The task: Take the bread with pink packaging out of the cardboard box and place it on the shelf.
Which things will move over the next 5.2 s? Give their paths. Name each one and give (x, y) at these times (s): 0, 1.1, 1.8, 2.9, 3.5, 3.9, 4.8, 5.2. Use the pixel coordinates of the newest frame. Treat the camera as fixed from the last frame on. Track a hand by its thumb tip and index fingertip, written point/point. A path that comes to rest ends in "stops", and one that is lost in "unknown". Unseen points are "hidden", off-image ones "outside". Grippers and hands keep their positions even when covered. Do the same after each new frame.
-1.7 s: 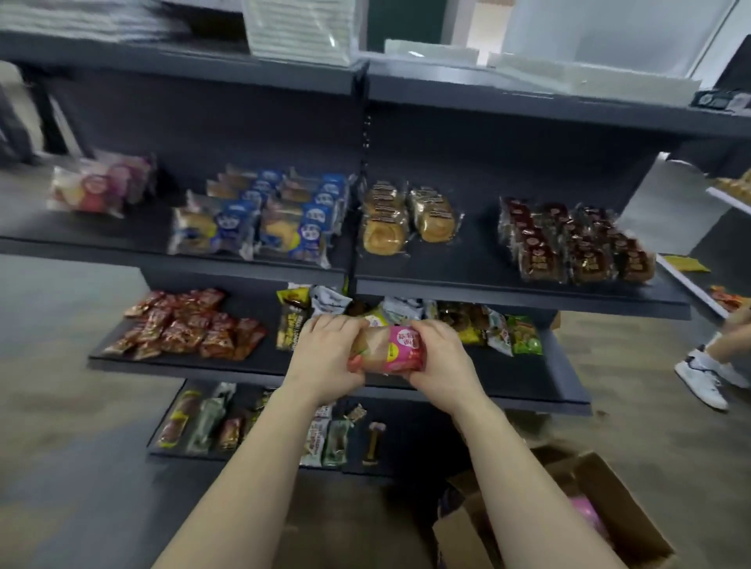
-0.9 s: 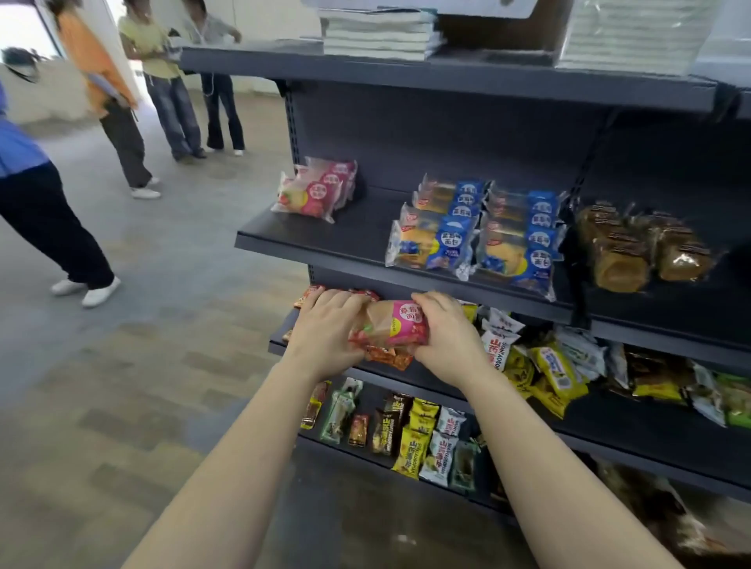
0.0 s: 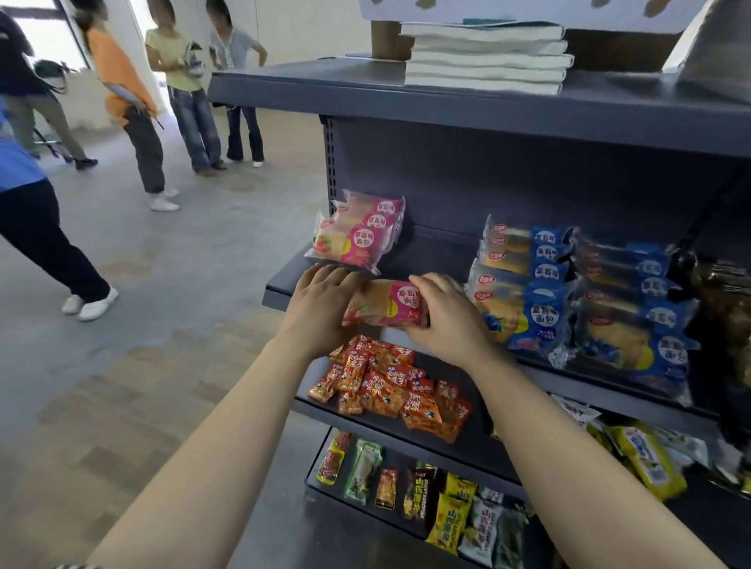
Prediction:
bread in pink packaging: (385, 304) (373, 287) (374, 284) (379, 288) (371, 285) (371, 285) hidden hidden
left hand: (362, 320)/(368, 272) (316, 284)/(327, 237) (322, 264)/(326, 228) (329, 269)/(333, 231) (436, 311)/(464, 255) (589, 455)/(655, 385) outside outside
right hand: (405, 323)/(415, 272) (339, 278)/(364, 239) (348, 273)/(368, 238) (352, 275)/(377, 239) (468, 321)/(510, 291) (654, 513)/outside unknown

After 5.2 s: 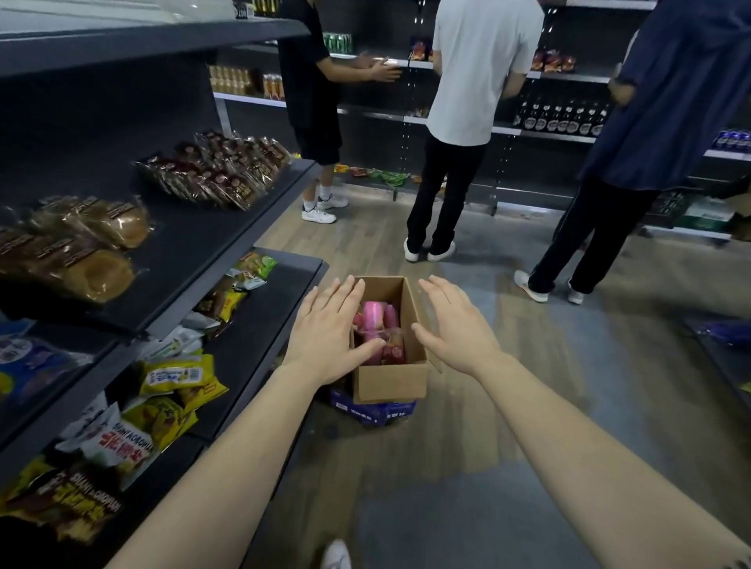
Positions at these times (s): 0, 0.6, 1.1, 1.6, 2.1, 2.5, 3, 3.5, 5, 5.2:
bread in pink packaging: (373, 317) (373, 317) (373, 317) (373, 317) (373, 317) (373, 317) (373, 317) (373, 316) (395, 254) (396, 246)
left hand: (383, 332)/(360, 272) (364, 266)/(348, 225) (362, 259)/(347, 221) (394, 235)/(372, 207) (393, 247)/(365, 225) (387, 268)/(362, 247) (385, 300)/(365, 284) (387, 321)/(364, 305) (391, 251)/(392, 235) (395, 239)/(388, 236)
right hand: (414, 323)/(422, 279) (391, 266)/(398, 234) (392, 255)/(396, 226) (420, 236)/(417, 210) (423, 246)/(411, 225) (409, 263)/(390, 249) (397, 300)/(381, 286) (386, 315)/(364, 307) (403, 252)/(395, 246) (406, 247)/(396, 237)

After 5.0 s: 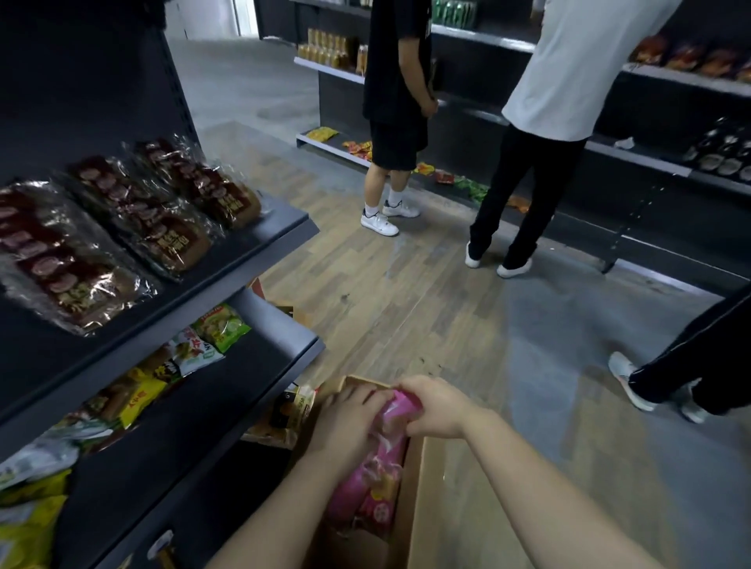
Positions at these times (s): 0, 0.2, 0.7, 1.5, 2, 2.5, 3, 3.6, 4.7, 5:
bread in pink packaging: (394, 414) (399, 404) (388, 387) (394, 385) (385, 354) (397, 403) (383, 381) (327, 426) outside outside
left hand: (380, 426)/(395, 386) (392, 408)/(385, 389) (385, 374)/(380, 385) (383, 414)/(385, 353) (391, 388)/(352, 345) (366, 413)/(389, 344) (351, 396)/(355, 354) (297, 466)/(306, 390) outside unknown
right hand: (403, 431)/(398, 401) (409, 430)/(405, 387) (406, 420)/(406, 352) (415, 402)/(402, 358) (380, 353)/(387, 371) (401, 421)/(397, 378) (390, 419)/(407, 346) (353, 460)/(348, 386) outside outside

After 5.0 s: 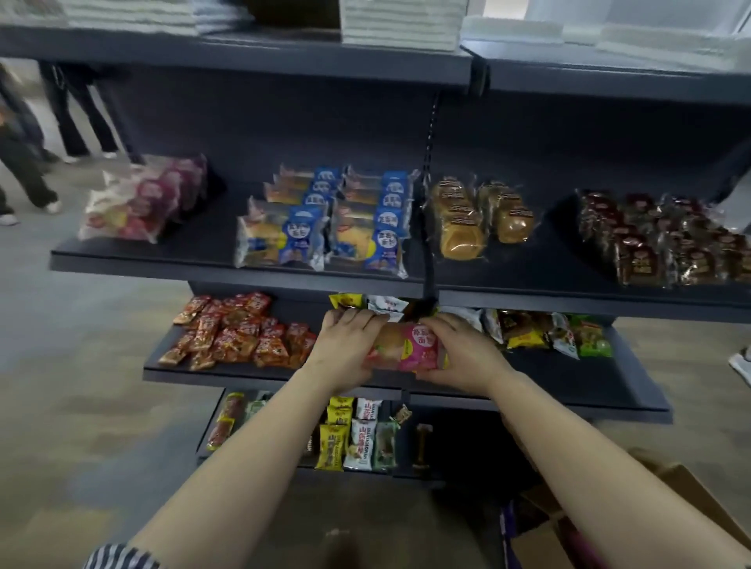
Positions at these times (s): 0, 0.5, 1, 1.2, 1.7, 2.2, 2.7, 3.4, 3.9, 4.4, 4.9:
bread in pink packaging: (404, 347) (299, 308) (235, 284) (229, 277) (225, 262) (215, 235) (231, 224) (249, 212) (265, 202) (269, 191) (272, 188)
left hand: (374, 357)/(386, 309) (252, 317)/(265, 268) (179, 296)/(194, 244) (167, 291)/(181, 241) (171, 276)/(176, 222) (160, 247)/(163, 194) (177, 227)/(185, 194) (203, 209)/(210, 184) (220, 196)/(227, 176) (225, 189)/(235, 165) (234, 191)/(240, 164)
right hand: (415, 377)/(420, 318) (290, 322)/(298, 274) (216, 297)/(225, 247) (204, 292)/(216, 238) (207, 273)/(212, 222) (193, 243)/(200, 197) (202, 233)/(209, 190) (228, 206)/(237, 177) (248, 182)/(249, 170) (255, 180)/(258, 175) (245, 184)/(251, 186)

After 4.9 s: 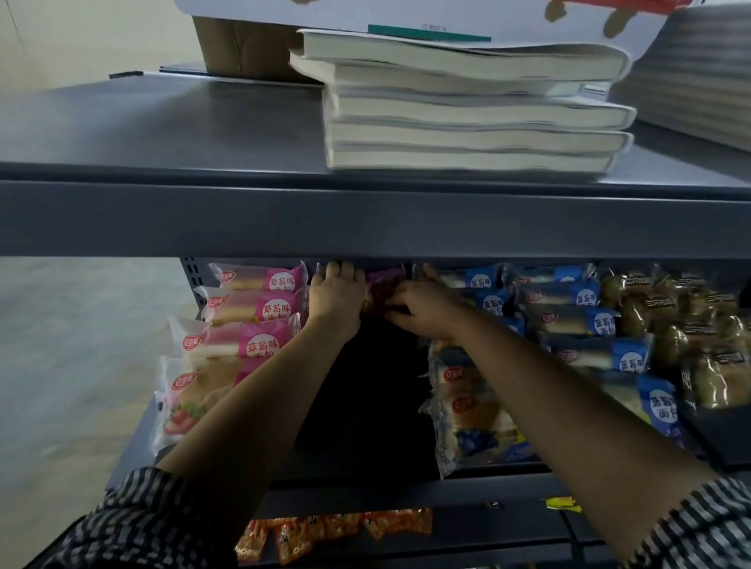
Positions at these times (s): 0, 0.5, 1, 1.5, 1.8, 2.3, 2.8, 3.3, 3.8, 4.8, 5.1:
bread in pink packaging: (379, 289) (379, 289) (352, 290) (352, 290) (352, 290) hidden hidden hidden hidden hidden hidden
left hand: (350, 310)/(353, 270) (367, 309)/(354, 254) (442, 297)/(425, 247) (608, 364)/(597, 301) (745, 440)/(732, 362) outside outside outside outside outside outside
right hand: (386, 310)/(381, 305) (392, 306)/(386, 291) (462, 311)/(469, 284) (634, 387)/(645, 353) outside outside outside outside outside outside outside

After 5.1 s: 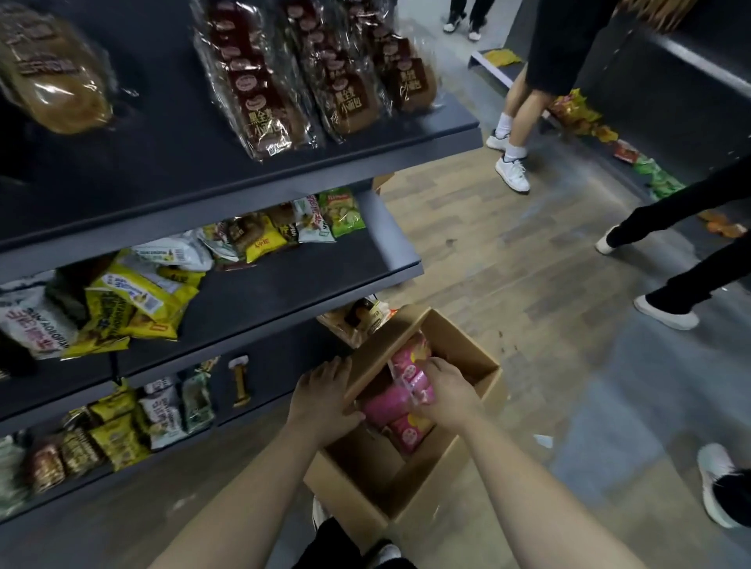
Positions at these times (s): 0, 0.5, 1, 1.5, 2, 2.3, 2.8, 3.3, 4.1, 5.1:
bread in pink packaging: (388, 404) (388, 404) (388, 404) (385, 408) (386, 407) (388, 407) (406, 389) (434, 374) (423, 382) (411, 351)
left hand: (366, 409)/(349, 350) (378, 425)/(349, 373) (395, 457)/(360, 414) (391, 438)/(359, 403) (391, 435)/(356, 399) (393, 439)/(360, 400) (409, 431)/(370, 381) (423, 406)/(419, 350) (423, 380)/(415, 381) (437, 365)/(394, 329)
right hand: (416, 405)/(417, 363) (425, 416)/(413, 373) (424, 425)/(406, 387) (412, 415)/(390, 389) (409, 400)/(390, 386) (418, 405)/(399, 388) (447, 397)/(420, 364) (462, 391)/(442, 361) (471, 379)/(435, 327) (447, 367)/(440, 289)

